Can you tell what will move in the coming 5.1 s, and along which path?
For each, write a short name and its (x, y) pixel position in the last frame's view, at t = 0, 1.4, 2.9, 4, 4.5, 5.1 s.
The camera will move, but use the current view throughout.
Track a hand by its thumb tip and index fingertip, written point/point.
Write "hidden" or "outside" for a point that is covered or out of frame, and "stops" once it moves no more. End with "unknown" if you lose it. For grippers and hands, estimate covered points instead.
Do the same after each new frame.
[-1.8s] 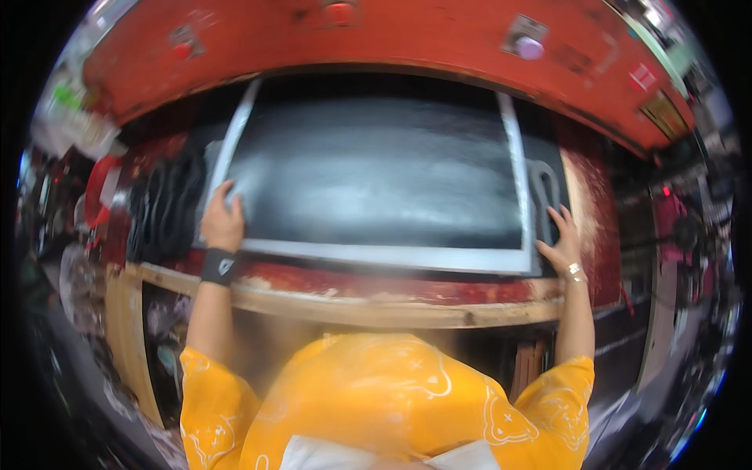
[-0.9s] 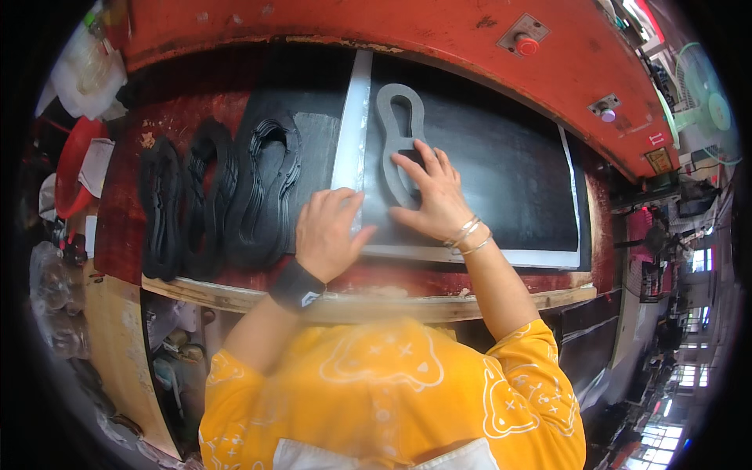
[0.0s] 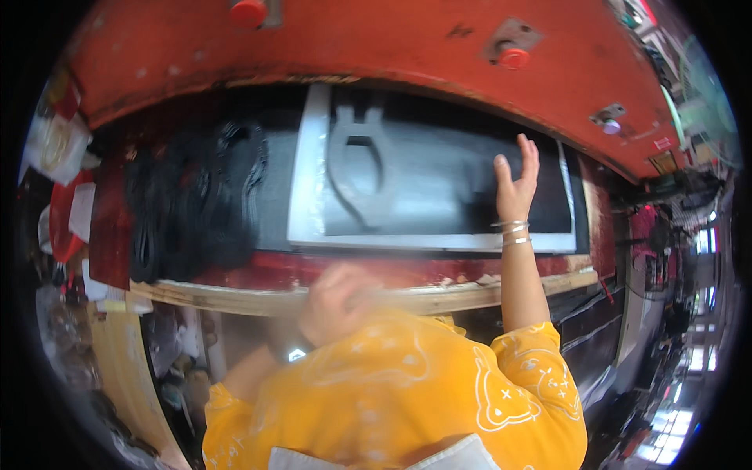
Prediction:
grey sole-shaped cutting die: (358, 147) (358, 147) (358, 147) (358, 147) (457, 162) (471, 155)
left hand: (373, 299)/(378, 280) (376, 194)/(364, 203) (381, 220)/(375, 220) (373, 215)/(365, 220) (383, 313)/(371, 313) (388, 273)/(383, 273)
right hand: (497, 159)/(520, 136) (470, 221)/(470, 208) (613, 107)/(629, 124) (466, 200)/(462, 190) (454, 213)/(453, 166) (558, 136)/(584, 129)

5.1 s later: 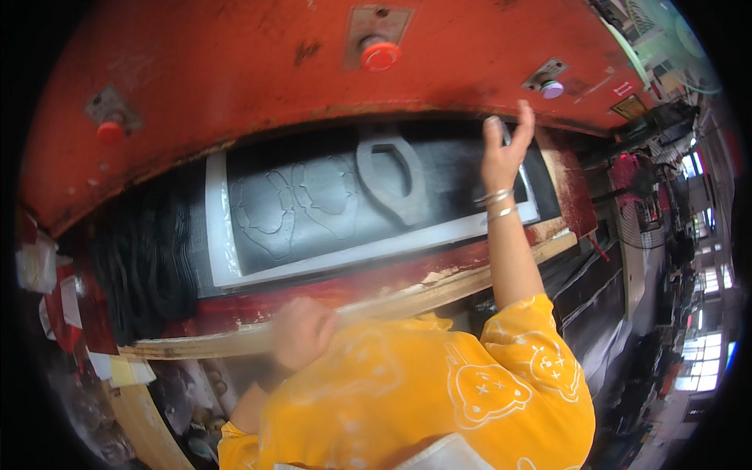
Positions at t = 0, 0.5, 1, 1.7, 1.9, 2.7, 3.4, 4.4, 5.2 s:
grey sole-shaped cutting die: (389, 170) hidden hidden (378, 168) (424, 181) (433, 145) hidden (482, 165) hidden
left hand: (330, 317)/(324, 318) (301, 217)/(293, 224) (297, 215)/(285, 224) (329, 322)/(317, 330) (339, 345)/(328, 352) (326, 255)/(320, 260) (303, 213)/(293, 222) (350, 341)/(338, 346) (316, 233)/(309, 239)
right hand: (487, 119)/(519, 101) (542, 99)/(560, 103) (434, 214)/(434, 196) (380, 215)/(374, 161) (438, 229)/(428, 179) (545, 63)/(575, 70) (452, 209)/(453, 194) (483, 206)/(483, 170) (538, 80)/(569, 82)

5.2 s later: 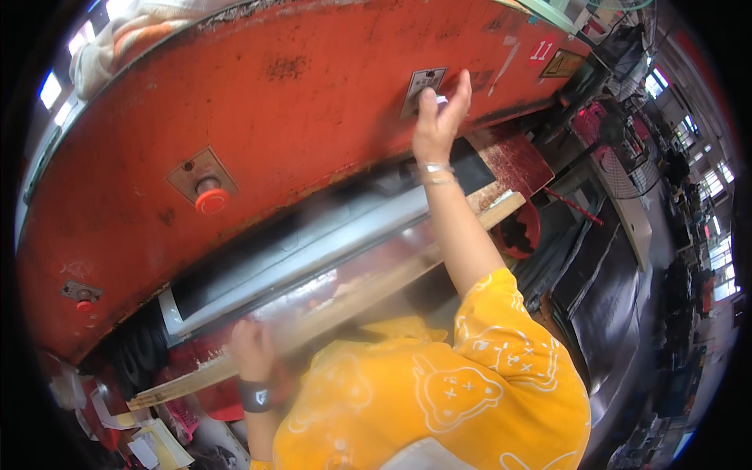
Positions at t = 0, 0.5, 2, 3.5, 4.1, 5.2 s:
large black rubber sheet: (300, 241) (300, 241) (300, 241) (355, 272) (340, 272) (334, 289)
stack of black cut soles: hidden hidden hidden hidden (431, 342) (214, 296)
left hand: (264, 324)/(261, 330) (253, 314)/(249, 324) (220, 370)/(196, 364) (450, 327)/(482, 293) (409, 357)/(439, 323) (228, 311)/(207, 266)
right hand: (421, 95)/(463, 76) (391, 257)/(395, 249) (468, 229)/(470, 209) (500, 305)/(486, 299) (450, 345)/(432, 340) (406, 375)/(382, 369)

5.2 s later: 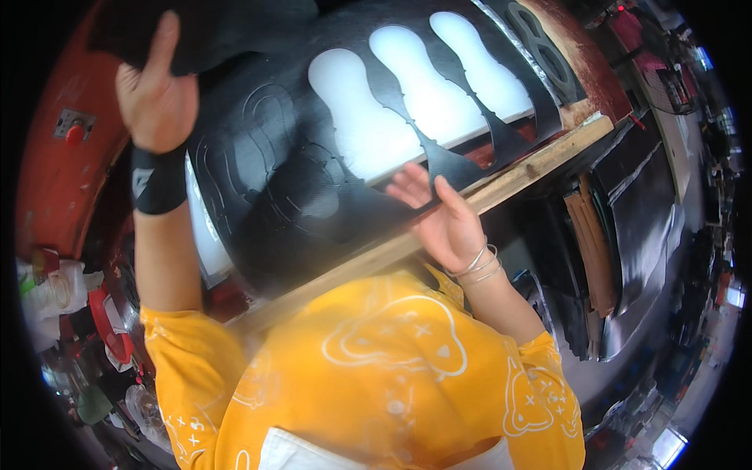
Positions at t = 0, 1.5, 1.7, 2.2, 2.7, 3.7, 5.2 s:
large black rubber sheet: (353, 106) (320, 69) stops
stack of black cut soles: (200, 29) (101, 154) (194, 155) (262, 167) (321, 187) (617, 168) hidden
left hand: (212, 48)/outside (53, 199)/(62, 164) (156, 176)/(156, 138) (218, 185)/(210, 161) (279, 188)/(303, 176) (611, 182)/(604, 169) (473, 212)/(477, 215)
right hand: (433, 179)/(402, 173) (348, 308)/(319, 265) (301, 183)/(281, 110) (324, 160)/(301, 130) (333, 154)/(310, 161) (626, 193)/(615, 169) (528, 168)/(492, 117)

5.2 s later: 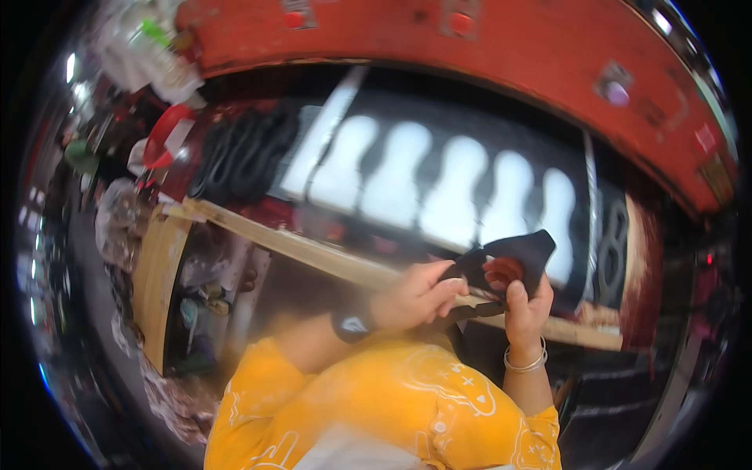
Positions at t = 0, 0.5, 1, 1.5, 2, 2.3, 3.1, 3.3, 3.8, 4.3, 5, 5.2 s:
grey sole-shaped cutting die: (613, 249) (613, 249) (613, 249) (613, 249) (613, 249) (613, 249) (532, 181) (398, 140) (365, 121) (372, 102) stops
large black rubber sheet: (441, 147) (441, 147) (441, 147) (444, 150) (453, 178) (454, 168) stops
bunch of black rubber sole outlines: (499, 273) (176, 118) (213, 152) (204, 160) stops
left hand: (456, 291)/(458, 299) (157, 119)/(169, 125) (202, 150)/(196, 144) (321, 194)/(310, 164) (260, 237)/(260, 234) (285, 207)/(279, 183) (335, 203)/(335, 171) (337, 199)/(335, 170) (339, 191)/(329, 174) (347, 188)/(346, 176) (386, 123)/(382, 114) (386, 123)/(382, 115)
right hand: (514, 293)/(522, 250) (477, 202)/(481, 187) (583, 269)/(603, 261) (591, 256)/(598, 255) (573, 330)/(575, 321) (590, 309)/(608, 295) (541, 196)/(553, 163) (390, 178)/(403, 137) (343, 158)/(350, 125) (508, 115)/(533, 97) (563, 114)/(577, 115) (479, 171)/(483, 150)

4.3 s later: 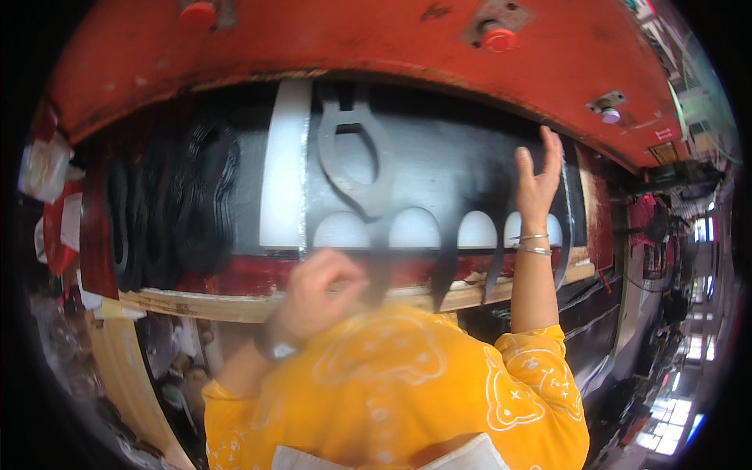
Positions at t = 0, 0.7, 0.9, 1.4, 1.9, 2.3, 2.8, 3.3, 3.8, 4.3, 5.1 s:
grey sole-shaped cutting die: (351, 143) (351, 143) (351, 143) (351, 143) (349, 143) (417, 150) (444, 108) (444, 108) (444, 108) (419, 139) (469, 140)
left hand: (360, 277)/(356, 266) (363, 160)/(354, 147) (363, 160)/(354, 148) (365, 187)/(354, 174) (371, 298)/(357, 291) (377, 317)/(363, 313) (362, 235)/(349, 236) (360, 167)/(346, 173) (360, 183)/(347, 191) (361, 291)/(349, 292) (361, 258)/(346, 264)
right hand: (520, 149)/(545, 127) (558, 133)/(565, 128) (476, 198)/(476, 174) (475, 211)/(484, 192) (349, 198)/(342, 139) (406, 206)/(404, 159) (606, 99)/(629, 110) (484, 190)/(487, 170) (471, 230)/(469, 205) (409, 183)/(408, 134) (579, 122)/(603, 122)

